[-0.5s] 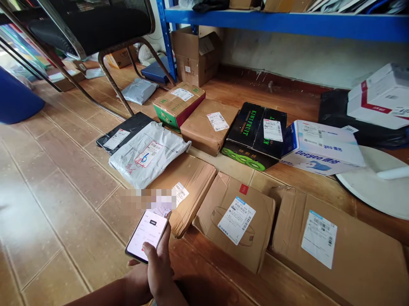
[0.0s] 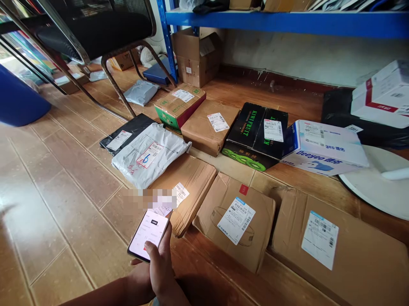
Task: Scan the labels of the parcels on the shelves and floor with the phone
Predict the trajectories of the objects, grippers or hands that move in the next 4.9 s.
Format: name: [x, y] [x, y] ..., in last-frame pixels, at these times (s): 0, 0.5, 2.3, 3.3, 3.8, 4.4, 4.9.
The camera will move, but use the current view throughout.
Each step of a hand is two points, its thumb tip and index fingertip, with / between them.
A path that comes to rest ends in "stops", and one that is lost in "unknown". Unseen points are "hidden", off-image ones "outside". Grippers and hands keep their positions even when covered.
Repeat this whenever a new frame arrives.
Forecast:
smartphone: [151, 231] [161, 228] [70, 137] [112, 144] [89, 134] [83, 128] [86, 130]
right hand: [147, 243]/[164, 222] [153, 257]/[170, 218] [51, 126]/[107, 139] [104, 144]/[125, 145] [57, 140]/[104, 135] [47, 129]/[106, 130] [50, 128]/[107, 134]

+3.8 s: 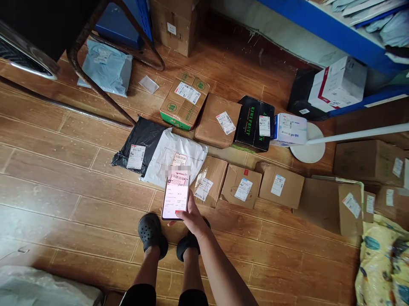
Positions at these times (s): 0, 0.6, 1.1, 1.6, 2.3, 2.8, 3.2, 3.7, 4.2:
smartphone: [176, 196] [178, 196] [178, 196] [174, 191] [175, 186] [177, 192] stops
right hand: [175, 214]/[179, 188] [176, 215]/[184, 187] [173, 213]/[182, 187] [166, 207]/[178, 183] [166, 203]/[180, 179] [171, 208]/[184, 184] stops

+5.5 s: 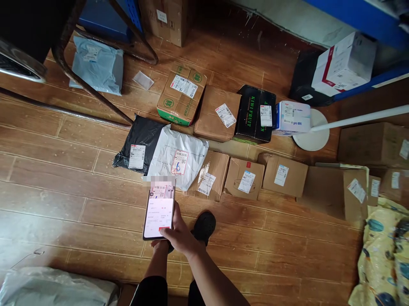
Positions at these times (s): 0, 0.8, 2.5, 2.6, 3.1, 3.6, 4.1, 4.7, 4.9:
smartphone: [160, 209] [157, 207] [103, 215] [101, 214] [121, 195] [121, 174] [120, 173] [113, 174] [108, 179]
right hand: [158, 232]/[163, 203] [154, 229]/[161, 199] [86, 255]/[119, 199] [86, 249]/[117, 197] [117, 206]/[126, 188] [119, 183]/[126, 170] [117, 182]/[125, 169] [107, 188]/[119, 170] [101, 194]/[116, 172]

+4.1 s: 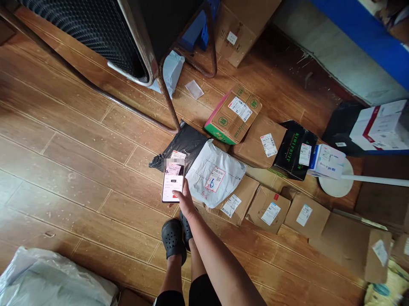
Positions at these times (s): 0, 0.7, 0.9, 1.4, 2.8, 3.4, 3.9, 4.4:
smartphone: [173, 182] [172, 184] [173, 190] [171, 196] [152, 223] [156, 222] hidden hidden
left hand: [178, 227]/[176, 218] [175, 226]/[172, 219] [179, 228]/[177, 220] [177, 227]/[178, 220] [184, 232]/[190, 232] [187, 230]/[192, 232] outside unknown
right hand: [172, 192]/[176, 177] [170, 200]/[175, 179] [170, 207]/[176, 183] [171, 215]/[175, 188] [156, 247]/[155, 213] [160, 248]/[157, 212] unknown

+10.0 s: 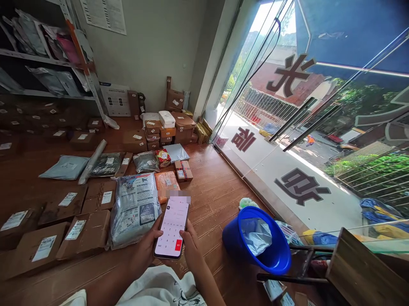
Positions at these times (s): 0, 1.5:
smartphone: [173, 226] [192, 241]
left hand: [163, 229]/[161, 210] [177, 262]/[184, 221]
right hand: [179, 232]/[175, 216] [198, 244]/[194, 230]

